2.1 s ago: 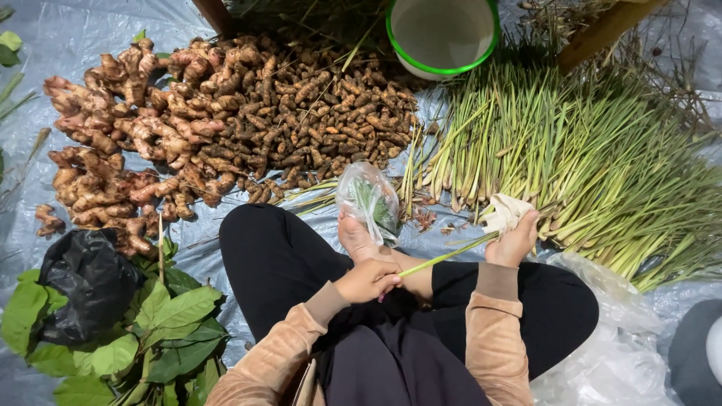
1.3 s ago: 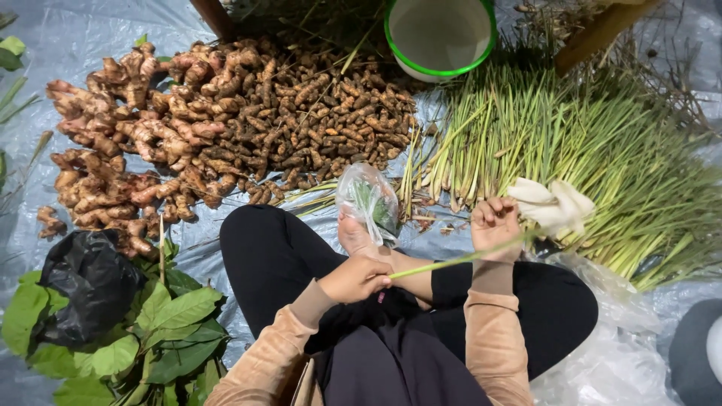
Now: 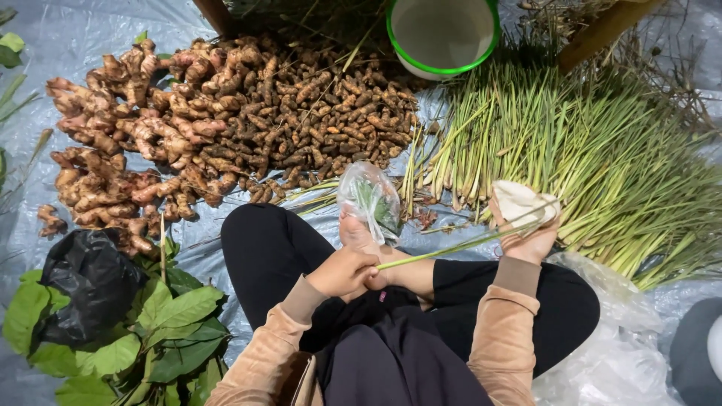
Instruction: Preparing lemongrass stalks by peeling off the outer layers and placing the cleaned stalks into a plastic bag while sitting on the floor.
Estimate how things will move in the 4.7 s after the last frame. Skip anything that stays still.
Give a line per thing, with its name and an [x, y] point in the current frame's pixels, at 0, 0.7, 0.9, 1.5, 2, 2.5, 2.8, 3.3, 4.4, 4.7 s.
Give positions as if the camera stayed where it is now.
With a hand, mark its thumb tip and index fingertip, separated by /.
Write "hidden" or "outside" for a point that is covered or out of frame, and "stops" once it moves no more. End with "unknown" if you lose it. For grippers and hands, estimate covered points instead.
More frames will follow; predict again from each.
white cloth: [523, 205] [525, 204] [458, 202] [401, 219] [421, 221] [412, 220] [408, 221] [424, 222] [405, 220] [403, 227]
lemongrass stalk: [468, 245] [431, 205] [450, 173] [451, 169] [482, 178] [476, 155] [460, 157] [470, 179] [459, 158] [442, 157]
left hand: [378, 268]/[370, 275] [360, 250]/[356, 262] [391, 239]/[395, 250] [408, 232]/[414, 233] [410, 233]/[411, 243] [401, 231]/[406, 230] [400, 231]/[402, 231] [411, 242]/[408, 245] [404, 245]/[407, 255] [403, 246]/[408, 258]
right hand: [566, 203]/[533, 183] [533, 197]/[538, 197] [458, 202]/[469, 191] [421, 226]/[417, 213] [437, 217]/[430, 214] [412, 226]/[405, 220] [411, 226]/[401, 221] [439, 220]/[430, 214] [419, 219]/[408, 218] [414, 217]/[406, 228]

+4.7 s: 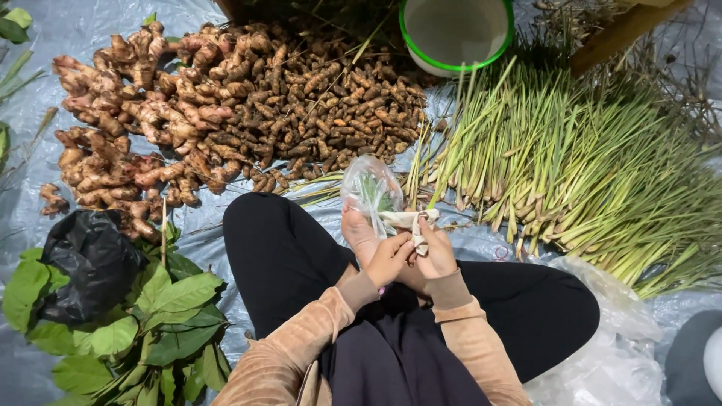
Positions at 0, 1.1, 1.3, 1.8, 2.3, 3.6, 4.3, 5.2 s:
white cloth: [413, 223] [512, 218] [534, 221] [550, 224] [533, 210] [404, 221] [388, 232] [379, 236]
lemongrass stalk: [457, 155] [494, 234] [494, 242] [483, 248] [462, 150] [463, 116] [317, 6] outside
left hand: [413, 243]/[416, 255] [417, 278]/[419, 290] [408, 282]/[409, 294] [383, 279]/[380, 291] [388, 233]/[390, 247] [404, 218]/[409, 197] [322, 112]/[330, 102] outside
right hand: [425, 213]/[416, 224] [523, 209]/[522, 205] [544, 212]/[540, 210] [562, 217]/[564, 215] [563, 213]/[546, 189] [407, 232]/[405, 224] [390, 251]/[391, 232] [369, 248]/[370, 230]

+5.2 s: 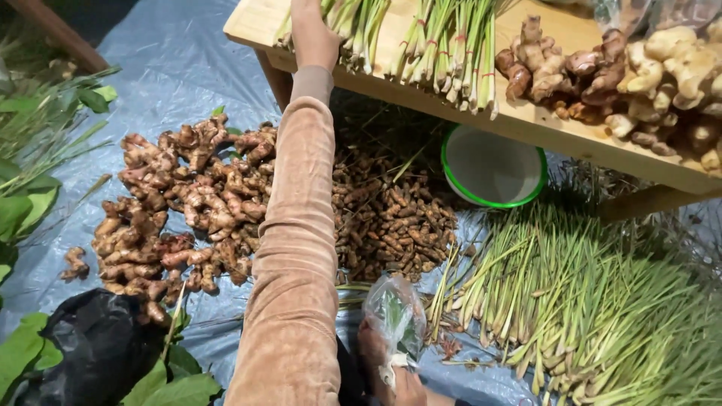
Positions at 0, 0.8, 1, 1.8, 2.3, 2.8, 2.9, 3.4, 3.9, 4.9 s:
white cloth: [393, 367] [407, 350] [412, 362] [643, 387] [629, 378] [664, 379] [691, 394] [558, 375] [497, 373] [561, 369]
lemongrass stalk: hidden hidden hidden hidden hidden outside outside [650, 310] [562, 289] [552, 377]
left hand: [329, 29]/outside [495, 302]/[520, 293] [465, 346]/[482, 338] outside/[456, 402] [437, 405]/[450, 400] [441, 399]/[450, 401] [440, 399]/[449, 399] [486, 393]/[497, 379] [482, 379]/[487, 389] outside
right hand: [379, 377]/[384, 358] [402, 370]/[408, 356] [410, 376]/[418, 361] [653, 390]/[653, 398] [624, 384]/[632, 397] [671, 369]/[670, 375] [699, 380]/[695, 380] [546, 369]/[552, 369] [485, 365]/[477, 353] [564, 355]/[546, 356]

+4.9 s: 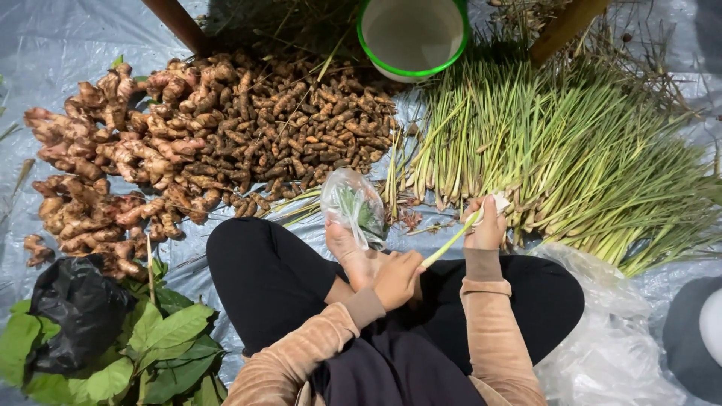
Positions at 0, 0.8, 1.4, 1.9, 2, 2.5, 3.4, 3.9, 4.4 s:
white cloth: [492, 206] [452, 207] [448, 208] [449, 212] [448, 211] [437, 219] [422, 216] [444, 210] [469, 207]
lemongrass stalk: [483, 212] [470, 188] [474, 164] [471, 178] [466, 183] [446, 193] [433, 209] [456, 198] [460, 215]
left hand: [427, 268]/[419, 271] [407, 248]/[408, 263] [411, 250]/[419, 245] [412, 253]/[419, 250] [410, 254]/[418, 252] [405, 259]/[414, 260] [399, 263]/[405, 261] [399, 267]/[407, 265] [393, 274]/[401, 275]
right hand: [492, 194]/[479, 201] [443, 204]/[433, 209] [457, 206]/[429, 202] [454, 205]/[435, 203] [448, 204]/[432, 203] [444, 204]/[435, 205] [429, 211]/[421, 212] [454, 202]/[443, 206] [485, 192]/[469, 196]

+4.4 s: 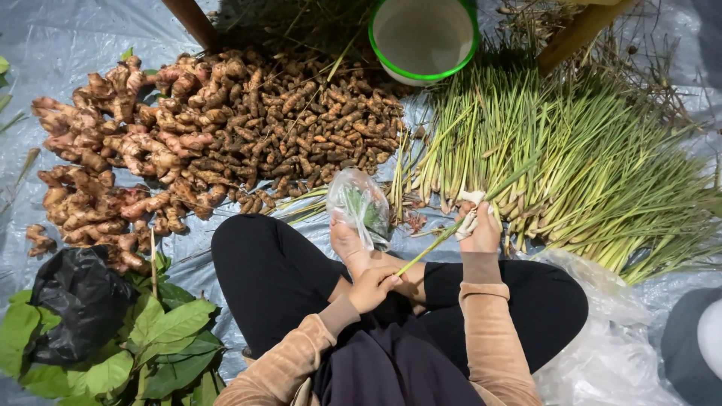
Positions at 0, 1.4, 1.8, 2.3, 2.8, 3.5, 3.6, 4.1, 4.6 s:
white cloth: [474, 211] [415, 213] [438, 213] [421, 222] [433, 215] [473, 209] [478, 207] [515, 206] [492, 204]
lemongrass stalk: [465, 219] [434, 141] [456, 166] [439, 195] [446, 199] [461, 226] [462, 228] [466, 243] [429, 178]
left hand: [396, 276]/[404, 276] [418, 231]/[416, 228] [410, 239]/[418, 240] [412, 251]/[417, 258] [414, 256]/[421, 265] [389, 283]/[390, 295] [385, 285]/[385, 296] [367, 301]/[370, 306] [371, 259]/[378, 267]
right hand: [491, 197]/[474, 200] [434, 214]/[419, 216] [457, 208]/[438, 207] [433, 212]/[423, 214] [444, 210]/[434, 211] [489, 202]/[480, 203] [495, 203]/[485, 203] [535, 202]/[526, 195] [515, 194]/[497, 188]

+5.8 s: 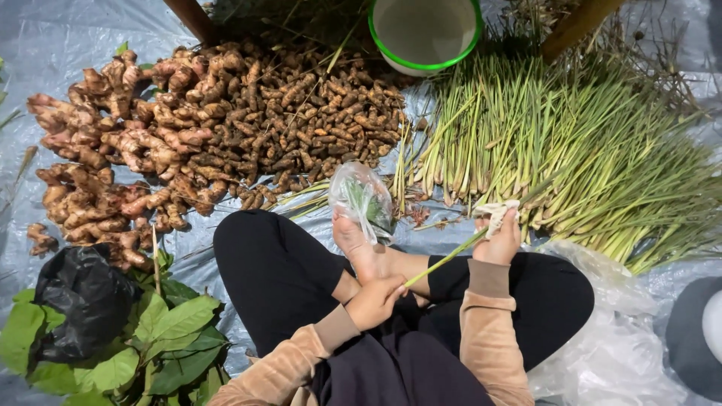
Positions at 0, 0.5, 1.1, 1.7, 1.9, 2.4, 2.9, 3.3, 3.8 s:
white cloth: [495, 214] [527, 219] [516, 218] [444, 224] [460, 221] [415, 232] [415, 232] [409, 252] [393, 258]
lemongrass stalk: [483, 233] [476, 248] [421, 206] [504, 174] [525, 183] [517, 147] [530, 154] [490, 136] [407, 103]
left hand: [405, 285]/[403, 295] [375, 292]/[380, 296] [362, 264]/[365, 269] [404, 255]/[407, 259] [404, 260]/[402, 268] [403, 241]/[405, 251] [406, 246]/[406, 258] [399, 235]/[408, 226] [397, 240]/[401, 247]
right hand: [517, 212]/[510, 204] [549, 218]/[543, 209] [542, 216]/[528, 209] [458, 226]/[453, 213] [474, 225]/[469, 211] [430, 232]/[417, 229] [431, 233]/[417, 243] [400, 252]/[395, 236] [393, 259]/[386, 271]

